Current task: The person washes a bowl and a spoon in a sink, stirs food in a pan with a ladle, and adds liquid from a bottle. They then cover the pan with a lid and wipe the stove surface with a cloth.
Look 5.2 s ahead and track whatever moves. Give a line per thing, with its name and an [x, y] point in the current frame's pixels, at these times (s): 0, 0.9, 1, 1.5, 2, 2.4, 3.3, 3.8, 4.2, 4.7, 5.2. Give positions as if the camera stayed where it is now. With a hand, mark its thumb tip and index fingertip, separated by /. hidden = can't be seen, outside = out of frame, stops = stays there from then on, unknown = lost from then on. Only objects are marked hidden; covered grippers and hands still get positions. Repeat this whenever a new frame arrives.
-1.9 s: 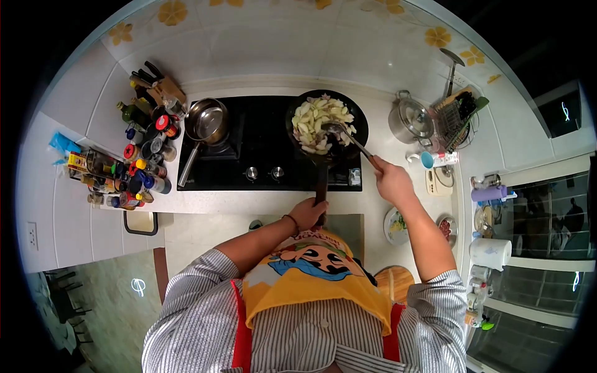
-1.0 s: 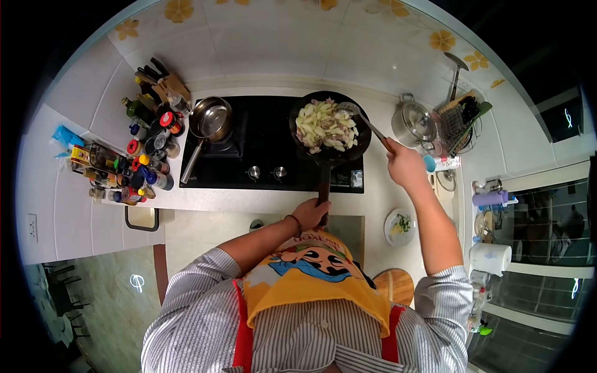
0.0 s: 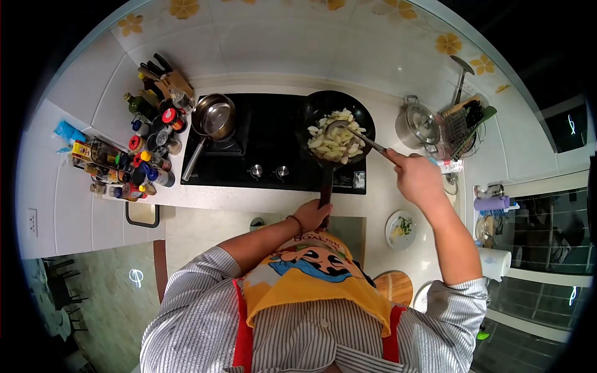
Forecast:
steel ladle with wooden handle: [362, 137] [362, 147] [358, 145] [357, 146] [358, 133] [348, 139] [366, 150] [354, 152] [340, 141] [344, 141] [366, 154]
right hand: [402, 169]/[391, 153] [391, 178]/[384, 165] [381, 173]/[375, 161] [386, 175]/[379, 159] [376, 158]/[374, 144] [376, 165]/[369, 149] [404, 176]/[394, 165] [391, 171]/[386, 168] [375, 154]/[376, 154] [379, 155]/[380, 151] [384, 197]/[388, 196]

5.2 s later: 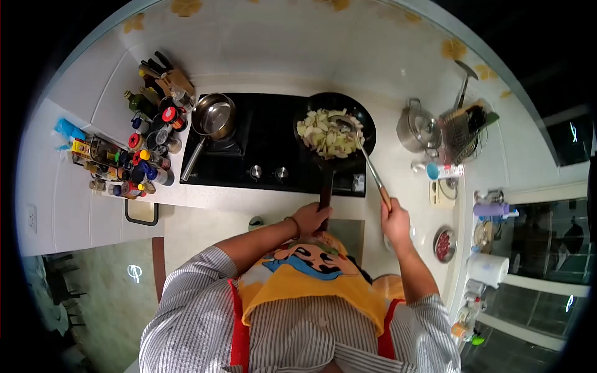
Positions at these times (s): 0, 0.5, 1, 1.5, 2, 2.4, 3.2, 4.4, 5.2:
steel ladle with wooden handle: [367, 159] [368, 159] [367, 131] [371, 141] [380, 162] [387, 168] [382, 164] stops
left hand: [331, 209]/[327, 219] [331, 209]/[327, 220] [330, 209]/[327, 219] [329, 210]/[324, 220] [325, 211]/[319, 222] [265, 257]/[268, 245] [241, 288]/[243, 280] [124, 242]/[125, 241] [99, 167]/[94, 167]
right hand: [383, 203]/[388, 202] [385, 198]/[390, 199] [381, 161]/[386, 151] [404, 172]/[400, 154] [401, 197]/[403, 181] [401, 199]/[405, 198] [396, 180]/[402, 170] [164, 250]/[161, 239] unknown

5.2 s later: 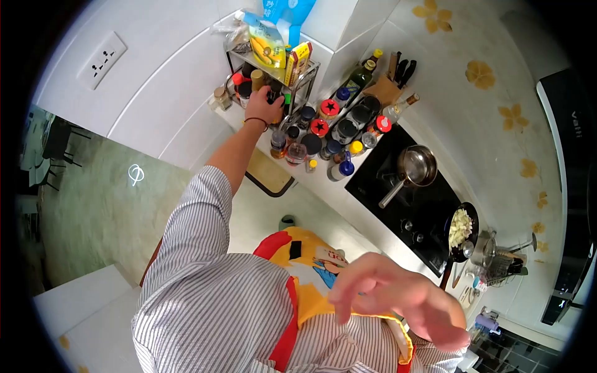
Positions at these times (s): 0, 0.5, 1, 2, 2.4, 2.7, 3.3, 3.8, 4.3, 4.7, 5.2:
steel ladle with wooden handle: [463, 267] [463, 267] [463, 267] [463, 267] [463, 267] [465, 264] [487, 272] [488, 279] stops
dark sauce bottle with orange label and flip cap: [272, 104] [262, 105] [339, 174] [439, 282] [444, 283] [446, 266] [454, 225] [449, 213] [448, 212] stops
left hand: [283, 99]/[268, 89] [270, 104]/[262, 96] [365, 192]/[373, 168] [484, 302]/[490, 293] [482, 319]/[493, 296] [486, 299]/[494, 287] [484, 261]/[492, 249] [473, 245]/[484, 236] [472, 242]/[482, 235] stops
right hand: [482, 343]/[353, 316] [332, 278]/[327, 267] [390, 213]/[410, 184] [475, 308]/[482, 288] [474, 319]/[482, 295] [462, 281]/[471, 277] [486, 294]/[485, 288] [491, 300]/[487, 296] stops

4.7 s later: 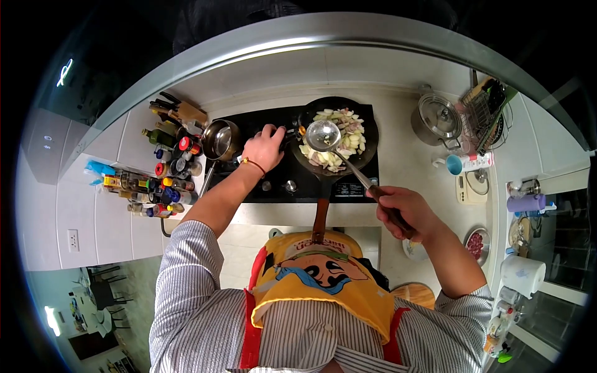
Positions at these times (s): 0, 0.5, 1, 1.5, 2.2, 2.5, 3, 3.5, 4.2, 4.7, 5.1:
steel ladle with wooden handle: [355, 171] [355, 172] [355, 173] [355, 176] [352, 176] [342, 173] [317, 168] [294, 171] [278, 185] [276, 179] [288, 174]
dark sauce bottle with orange label and flip cap: [278, 141] [277, 143] [276, 144] [276, 145] [274, 145] [260, 152] [129, 220] [115, 214] [141, 194] [135, 196] [135, 196]
left hand: [280, 151]/[283, 130] [279, 153]/[283, 130] [278, 153]/[283, 131] [276, 154]/[282, 133] [276, 157]/[279, 135] [259, 163]/[249, 143] [126, 219]/[102, 217] [114, 211]/[98, 210] [139, 194]/[131, 194] [135, 194]/[123, 191] [136, 194]/[123, 191]
right hand: [383, 198]/[372, 196] [383, 199]/[372, 197] [385, 202]/[369, 199] [383, 205]/[372, 201] [381, 203]/[366, 201] [372, 199]/[358, 197] [334, 192]/[329, 190] [304, 187]/[301, 187] [289, 202]/[285, 203] [283, 199]/[279, 201] [295, 190]/[293, 194]

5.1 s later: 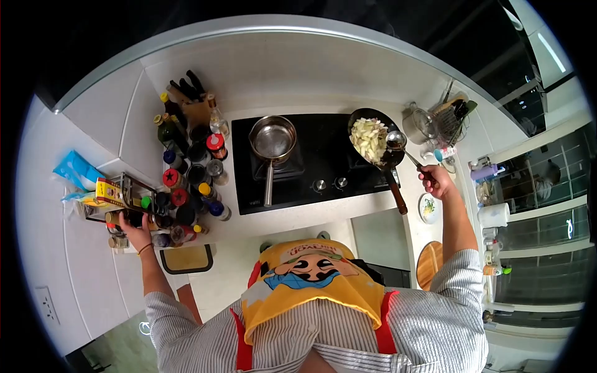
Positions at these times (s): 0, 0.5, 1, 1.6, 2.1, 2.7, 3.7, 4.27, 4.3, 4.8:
steel ladle with wooden handle: [412, 159] [404, 135] [431, 149] [414, 147] [414, 151] [411, 155] [420, 153] [422, 151] [425, 149] [426, 140]
dark sauce bottle with orange label and flip cap: [136, 219] [153, 220] stops
left hand: [144, 214]/[121, 211] [130, 240]/[106, 236] [406, 195]/[401, 193] [403, 190]/[401, 195] stops
right hand: [424, 168]/[422, 170] [414, 154]/[413, 155] [450, 165]/[444, 165] [424, 168]/[422, 164] [429, 170]/[423, 163] [429, 171]/[421, 166] [433, 172]/[429, 166] [437, 169]/[431, 163] [441, 169]/[435, 162] [436, 160]/[433, 157]

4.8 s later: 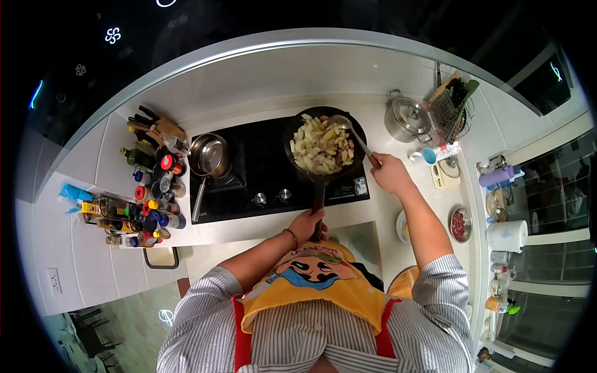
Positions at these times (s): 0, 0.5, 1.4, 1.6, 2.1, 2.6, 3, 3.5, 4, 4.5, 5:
steel ladle with wooden handle: [359, 140] [355, 153] [354, 141] [348, 149] [367, 146] [360, 161] [358, 152] [370, 157] [342, 161] [342, 176] [342, 176]
left hand: [322, 210]/[324, 217] [324, 210]/[325, 216] [307, 212]/[314, 219] [267, 182]/[269, 179] [284, 155]/[282, 149] [285, 159]/[279, 157] [275, 130]/[276, 128] [304, 270]/[302, 265] [329, 206]/[327, 215] stops
right hand: [376, 167]/[375, 163] [384, 179]/[374, 167] [363, 166]/[363, 151] [364, 173]/[362, 161] [380, 172]/[377, 157] [374, 182]/[370, 172] [375, 174]/[371, 168] [405, 174]/[403, 174] [381, 201]/[380, 179] [359, 124]/[358, 119] [354, 121]/[355, 118]

